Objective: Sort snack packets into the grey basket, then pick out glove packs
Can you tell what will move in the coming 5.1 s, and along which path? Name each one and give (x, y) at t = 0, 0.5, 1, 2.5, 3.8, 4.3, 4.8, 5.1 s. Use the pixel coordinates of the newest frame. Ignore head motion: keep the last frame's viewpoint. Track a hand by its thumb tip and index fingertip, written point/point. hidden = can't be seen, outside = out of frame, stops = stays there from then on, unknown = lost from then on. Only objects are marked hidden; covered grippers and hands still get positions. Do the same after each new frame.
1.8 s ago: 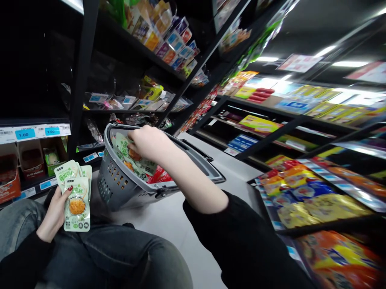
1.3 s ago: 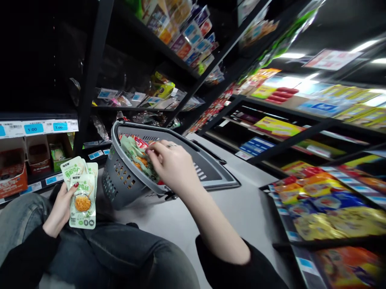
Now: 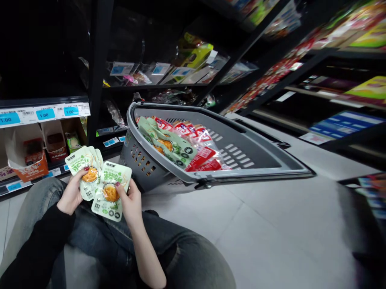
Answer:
bunch of green snack packets: (86, 170) (98, 185) (99, 184) (102, 187) stops
green snack packet: (111, 191) (122, 190) (125, 190) (181, 229) (153, 117) (157, 126) (159, 138) (161, 142)
left hand: (89, 170)/(91, 164) (106, 182)/(106, 177) (106, 183)/(106, 175) (108, 183)/(107, 180) stops
right hand: (117, 183)/(116, 179) (133, 180)/(128, 178) (143, 179)/(131, 182) (171, 177)/(164, 173) (155, 99)/(151, 102) (153, 122)/(150, 116) (166, 132)/(171, 136) (164, 136)/(167, 142)

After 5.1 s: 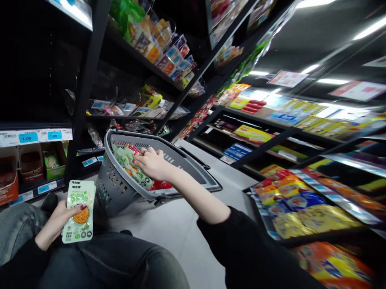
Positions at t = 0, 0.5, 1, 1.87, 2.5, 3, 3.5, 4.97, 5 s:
bunch of green snack packets: (79, 210) (79, 207) (73, 204) (76, 202) (77, 203) (77, 203) (77, 202) (76, 202) (73, 202)
green snack packet: (79, 213) (79, 210) (86, 205) (108, 213) (117, 210) (116, 211) (117, 212) (97, 215) (94, 213)
left hand: (85, 205)/(85, 202) (83, 203)/(84, 197) (82, 198)/(84, 193) (79, 196)/(81, 192) (81, 197)/(81, 193) stops
right hand: (133, 161)/(135, 165) (108, 189)/(112, 196) (87, 207)/(89, 207) (105, 208)/(104, 209) (104, 207)/(107, 215) (102, 207)/(105, 218) (103, 208)/(106, 219) (105, 204)/(103, 210) (105, 204)/(103, 208)

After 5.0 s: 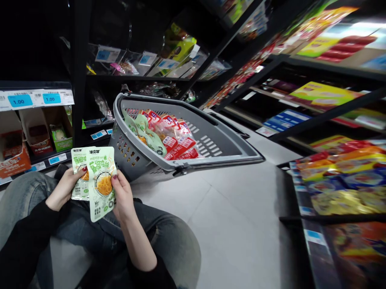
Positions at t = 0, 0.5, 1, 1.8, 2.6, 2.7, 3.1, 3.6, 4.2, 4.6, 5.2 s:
green snack packet: (102, 183) (170, 152) (138, 127) (147, 138) (147, 138) (147, 138) (147, 138) (147, 138) (147, 138) hidden hidden
green snack packet: (81, 173) (85, 174) (85, 175) (85, 173) (96, 175) (97, 176) (102, 174) (130, 185) (96, 199) (150, 116) (145, 132)
right hand: (113, 174)/(111, 178) (179, 152)/(170, 160) (144, 122)/(146, 124) (139, 138)/(140, 144) (104, 170)/(99, 170) (104, 170)/(99, 170) (111, 168)/(107, 171) (117, 175)/(115, 185) (106, 176)/(108, 188) (162, 101)/(163, 112) (148, 128)/(153, 130)

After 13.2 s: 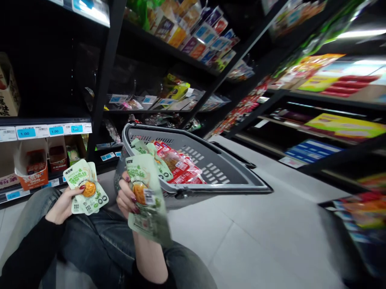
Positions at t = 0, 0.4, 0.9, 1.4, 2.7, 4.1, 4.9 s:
green snack packet: (147, 198) (152, 198) (128, 184) (103, 190) hidden hidden hidden
green snack packet: (86, 186) (85, 189) (83, 192) (89, 192) (115, 180) (134, 187) (98, 182)
left hand: (86, 189)/(88, 176) (86, 192)/(86, 178) (82, 191)/(87, 177) (88, 191)/(87, 183) (90, 182)/(92, 181) (86, 183)/(89, 179) (83, 178)/(87, 176)
right hand: (134, 179)/(130, 181) (147, 185)/(137, 187) (136, 173)/(138, 183) (106, 177)/(107, 185) (122, 179)/(121, 188) (145, 175)/(142, 186) (103, 179)/(99, 187)

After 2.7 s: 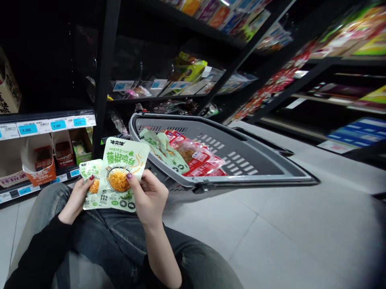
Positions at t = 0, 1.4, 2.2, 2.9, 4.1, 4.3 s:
green snack packet: (121, 175) (143, 182) (104, 177) hidden hidden hidden
green snack packet: (92, 184) (93, 183) (90, 182) (95, 180) (160, 180) (158, 178)
left hand: (96, 177)/(99, 176) (93, 178)/(96, 175) (89, 173)/(94, 171) (94, 176)/(96, 174) (100, 182)/(99, 177) (99, 182)/(99, 176)
right hand: (129, 174)/(129, 183) (156, 168)/(152, 181) (110, 174)/(106, 182) (102, 179)/(104, 173) (142, 169)/(139, 178) (140, 167)/(141, 174)

